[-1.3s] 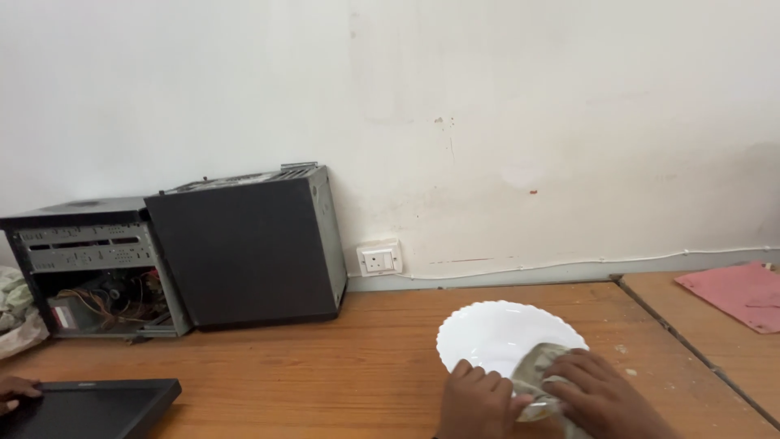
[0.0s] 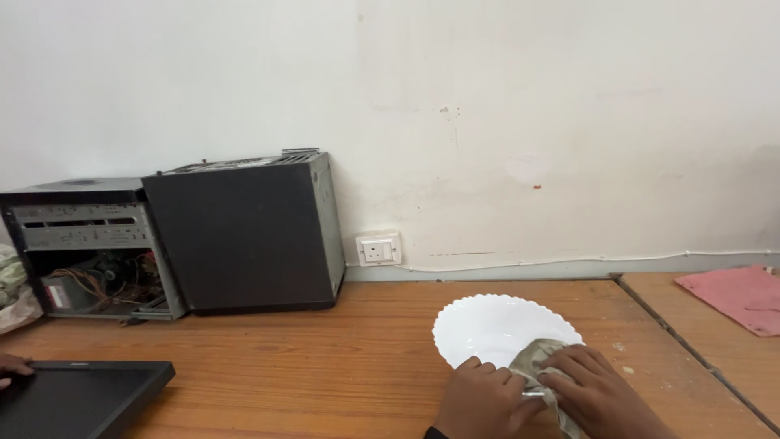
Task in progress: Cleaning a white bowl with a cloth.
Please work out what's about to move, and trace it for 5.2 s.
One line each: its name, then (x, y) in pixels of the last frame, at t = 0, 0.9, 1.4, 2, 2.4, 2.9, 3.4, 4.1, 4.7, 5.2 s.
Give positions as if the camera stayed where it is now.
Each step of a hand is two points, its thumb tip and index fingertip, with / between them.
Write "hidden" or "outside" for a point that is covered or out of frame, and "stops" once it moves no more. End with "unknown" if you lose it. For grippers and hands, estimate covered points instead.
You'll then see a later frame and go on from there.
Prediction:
white scalloped bowl: (508, 348) (513, 349) (512, 345) (505, 346) (497, 350) (516, 351) (529, 350) (519, 356) (521, 360) (529, 364)
grey-green cloth: (537, 368) (551, 366) (544, 368) (544, 358) (535, 369) (540, 368) (547, 370) (542, 368) (556, 373) (566, 379)
left hand: (540, 407)/(505, 396) (501, 394)/(468, 383) (537, 412)/(509, 394) (505, 401)/(467, 381) (528, 417)/(491, 393) (545, 420)/(525, 396) (540, 409)/(526, 376) (580, 429)/(564, 412) (509, 426)/(507, 412) (489, 374)/(479, 354)
right hand: (557, 399)/(541, 375) (570, 400)/(554, 378) (560, 401)/(548, 378) (566, 392)/(550, 373) (549, 394)/(543, 382) (554, 385)/(549, 383) (566, 376)/(559, 380) (579, 378)/(560, 382) (594, 361)/(570, 381) (611, 366)/(585, 391)

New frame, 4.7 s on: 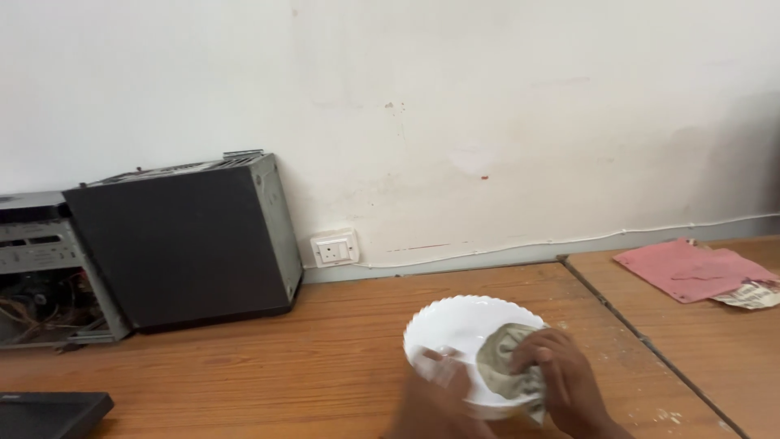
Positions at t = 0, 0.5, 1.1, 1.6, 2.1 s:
left hand: (468, 420)/(466, 406) (444, 371)/(435, 352) (502, 427)/(508, 412) (548, 436)/(541, 418) (447, 375)/(434, 383)
right hand: (542, 348)/(523, 368) (556, 351)/(535, 377) (558, 354)/(537, 377) (555, 359)/(534, 380) (529, 357)/(518, 375)

